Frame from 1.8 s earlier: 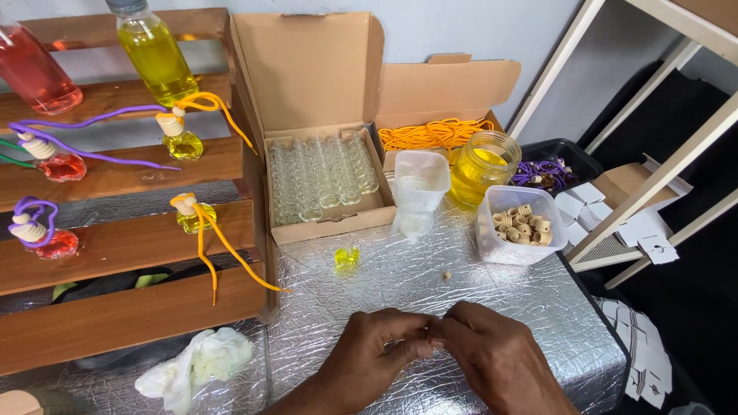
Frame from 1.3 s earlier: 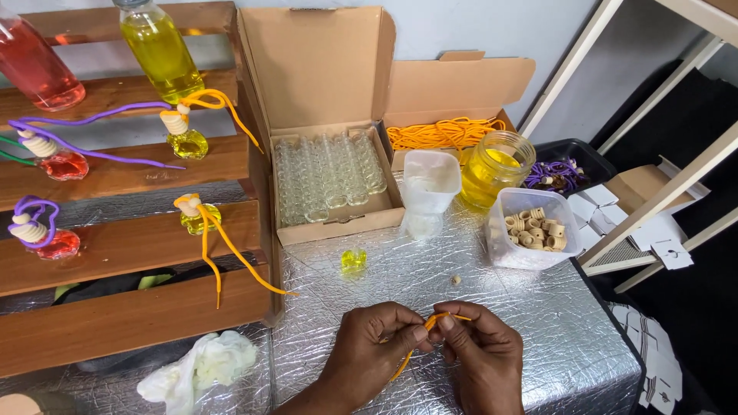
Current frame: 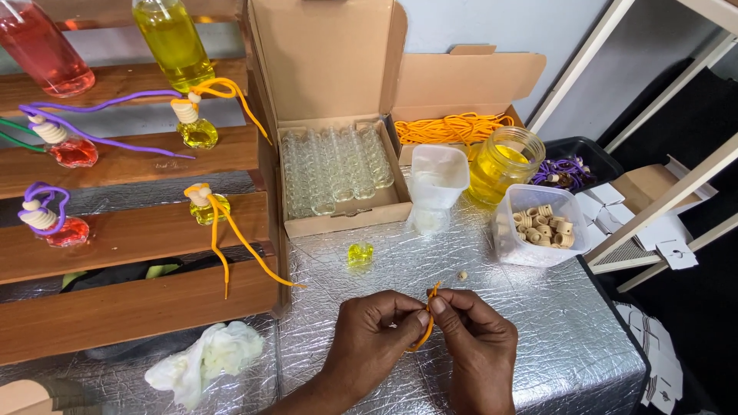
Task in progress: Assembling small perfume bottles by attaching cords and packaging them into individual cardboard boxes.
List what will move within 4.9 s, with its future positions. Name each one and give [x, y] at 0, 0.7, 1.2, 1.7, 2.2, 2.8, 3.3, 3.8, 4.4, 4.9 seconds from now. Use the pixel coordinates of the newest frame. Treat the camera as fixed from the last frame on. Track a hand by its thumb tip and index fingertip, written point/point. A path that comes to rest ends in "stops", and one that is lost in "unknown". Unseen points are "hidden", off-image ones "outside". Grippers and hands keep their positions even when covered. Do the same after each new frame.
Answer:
orange cord: [429, 318] [455, 318] [500, 350] [490, 370] [492, 381] [473, 386] [486, 376] [503, 361] [486, 334] [470, 323]
wooden bottle cap: hidden hidden hidden [453, 372] [455, 380] [445, 378] [478, 364] [489, 363] [459, 381] [448, 381]
small wooden bead: [461, 274] [461, 274] [461, 274] [461, 274] [461, 274] [461, 274] [461, 274] [452, 285] [439, 300] [433, 298]
left hand: [429, 316]/[430, 322] [438, 357]/[440, 341] [446, 374]/[440, 376] [470, 330]/[488, 292] [484, 329]/[492, 316] [470, 325]/[481, 320] [480, 300]/[480, 300] [437, 279]/[464, 281] [442, 307]/[447, 288] [435, 305]/[436, 292]
right hand: [433, 305]/[434, 293] [488, 300]/[482, 294] [591, 289]/[589, 289] [514, 309]/[501, 311] [490, 316]/[480, 331] [471, 320]/[466, 338] [487, 319]/[488, 302] [506, 304]/[500, 302] [467, 319]/[466, 326] [450, 309]/[450, 319]

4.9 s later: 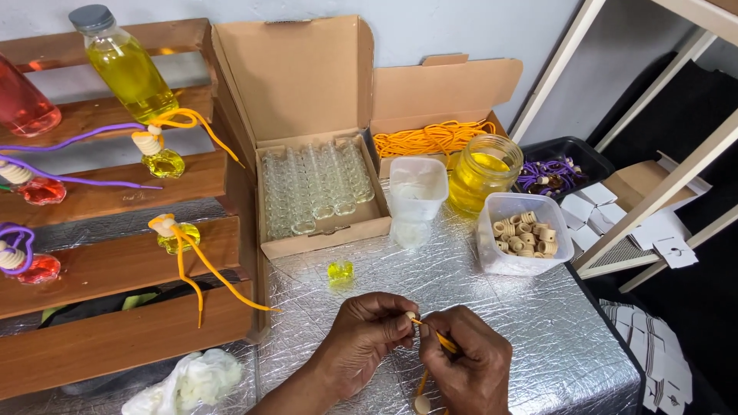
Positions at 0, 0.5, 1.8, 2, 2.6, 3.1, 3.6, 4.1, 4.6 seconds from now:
orange cord: [444, 342] [446, 343] [443, 402] [446, 398] [449, 403] [435, 380] [432, 386] [418, 332] [383, 313]
wooden bottle cap: [422, 405] [420, 407] [437, 389] [438, 387] [439, 388] [436, 397] [431, 412] outside [423, 389]
left hand: [412, 323]/[414, 309] [419, 330]/[415, 313] [413, 327]/[410, 313] [415, 329]/[411, 314] [412, 325]/[415, 311] [417, 330]/[414, 315] [412, 328]/[407, 320] [395, 309]/[394, 310] [335, 253]/[329, 258]
right hand: [423, 328]/[424, 339] [427, 332]/[423, 338] [420, 338]/[419, 319] [423, 335]/[419, 324] [423, 333]/[420, 336] [418, 334]/[414, 331] [411, 340]/[407, 326] [417, 344]/[412, 334] [418, 357]/[408, 337]

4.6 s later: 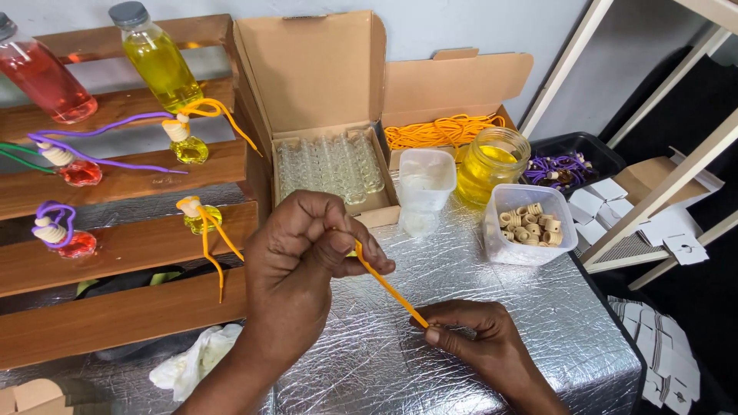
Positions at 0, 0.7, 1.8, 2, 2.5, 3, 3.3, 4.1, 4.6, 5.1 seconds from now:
orange cord: [392, 290] [440, 290] [428, 294] [430, 293] [428, 291] [429, 289] [441, 280] [421, 313] [397, 317] [395, 313]
wooden bottle cap: [429, 364] [428, 323] [387, 313] [391, 314] [390, 311] [387, 305] [388, 307] [392, 313] [387, 318] [388, 318]
left hand: [350, 229]/[345, 233] [426, 337]/[425, 298] [395, 318]/[389, 312] [398, 324]/[394, 313] [395, 320]/[392, 309] [393, 316]/[394, 304] [392, 319]/[399, 305] [397, 326]/[395, 311] [405, 338]/[398, 292] [399, 323]/[401, 319]
right hand: [424, 336]/[416, 317] [437, 307]/[422, 305] [403, 316]/[412, 313] [408, 311]/[413, 311] [406, 309]/[413, 308] [415, 302]/[405, 314] [404, 310]/[403, 296] [405, 317]/[396, 307] [405, 319]/[392, 308] [404, 317]/[397, 310]

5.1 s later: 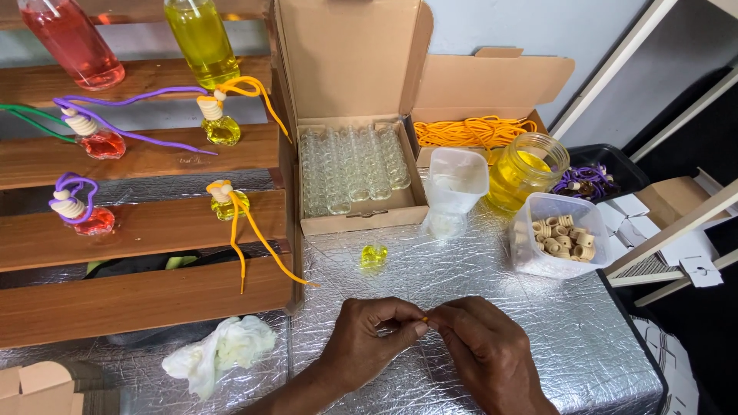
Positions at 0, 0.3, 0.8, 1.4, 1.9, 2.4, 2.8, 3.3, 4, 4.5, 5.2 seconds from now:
orange cord: [426, 318] [431, 315] [421, 319] [452, 323] [449, 324] [444, 315] [440, 307] [435, 297] [389, 284] [390, 287] [397, 294]
wooden bottle cap: [416, 322] [416, 322] [416, 322] [414, 309] [417, 316] [413, 303] [386, 243] [372, 249] [371, 243] [378, 243] [388, 248]
left hand: [428, 328]/[430, 324] [431, 323]/[432, 322] [423, 334]/[406, 287] [423, 323]/[423, 312] [422, 322]/[431, 315] [412, 304]/[416, 305] [378, 267]/[366, 232] [369, 258]/[374, 248] [369, 255]/[375, 243] [373, 255]/[377, 248] [384, 262]/[385, 256]
right hand: [436, 324]/[429, 315] [446, 313]/[442, 308] [431, 327]/[419, 310] [428, 324]/[421, 311] [423, 323]/[422, 314] [418, 318]/[407, 295] [389, 251]/[377, 238] [381, 253]/[366, 243] [374, 247]/[358, 241] [383, 243]/[373, 243] [389, 245]/[394, 250]

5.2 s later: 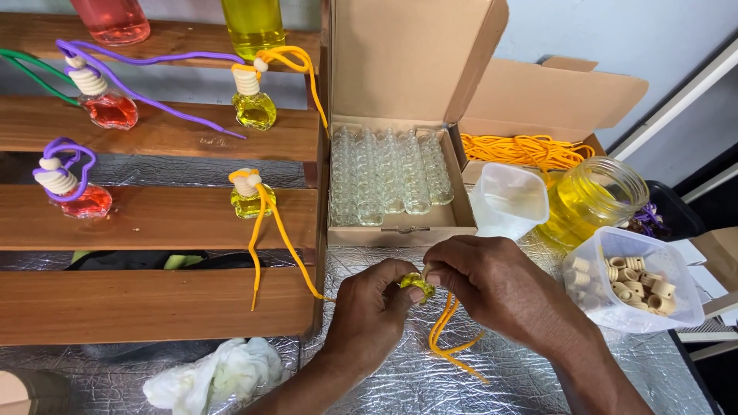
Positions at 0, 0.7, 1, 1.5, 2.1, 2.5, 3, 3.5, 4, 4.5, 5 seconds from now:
orange cord: [438, 334] [419, 334] [411, 330] [411, 311] [409, 315] [409, 312] [408, 299] [413, 288] [404, 292] stops
small wooden bead: hidden [433, 284] [431, 286] [431, 294] [430, 301] [428, 291] [431, 294] [434, 298] [437, 301] [420, 286] [416, 280]
small glass bottle of yellow perfume: [415, 286] [414, 281] [412, 280] [418, 283] [418, 290] [422, 294] [427, 299] [415, 290] [423, 307] [424, 305] [418, 295]
left hand: [419, 290]/[421, 283] [419, 288]/[424, 281] [416, 288]/[429, 272] [428, 291]/[430, 283] [429, 295]/[428, 293] [426, 290]/[438, 280] [425, 297]/[436, 275] [429, 292]/[435, 287] [418, 292]/[436, 283] [423, 294]/[431, 273] [409, 282]/[424, 283]
right hand: [432, 271]/[437, 278] [434, 262]/[441, 278] [436, 286]/[407, 273] [426, 286]/[462, 294] [427, 284]/[456, 288] [436, 293]/[414, 280] [442, 289]/[426, 240] [430, 285]/[438, 289] [445, 290]/[419, 280] [433, 277]/[421, 272] [430, 272]/[428, 279]

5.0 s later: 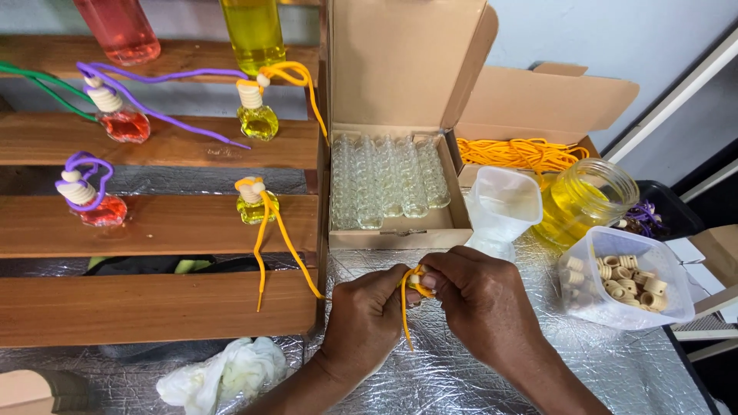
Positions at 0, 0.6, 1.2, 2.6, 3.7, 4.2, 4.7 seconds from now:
orange cord: [405, 288] [397, 281] [384, 271] [416, 275] [439, 289] [424, 279] [467, 299]
wooden bottle cap: [421, 274] [409, 259] [401, 253] [414, 248] [418, 258] [416, 255] [431, 273]
small wooden bead: [414, 279] [404, 276] [404, 267] [421, 263] [426, 266] [436, 272] [445, 279]
small glass bottle of yellow perfume: [416, 294] [408, 281] [395, 274] [412, 272] [400, 273] [401, 270] [417, 282]
left hand: [408, 281]/[421, 282] [415, 283]/[405, 271] [417, 277]/[395, 270] [409, 279]/[413, 238] [420, 285]/[400, 237] [420, 286]/[403, 248] [430, 301]/[427, 262]
right hand: [427, 271]/[425, 278] [412, 290]/[413, 233] [415, 277]/[413, 255] [419, 270]/[411, 243] [437, 305]/[474, 320] [420, 290]/[423, 271] [484, 262]/[499, 274]

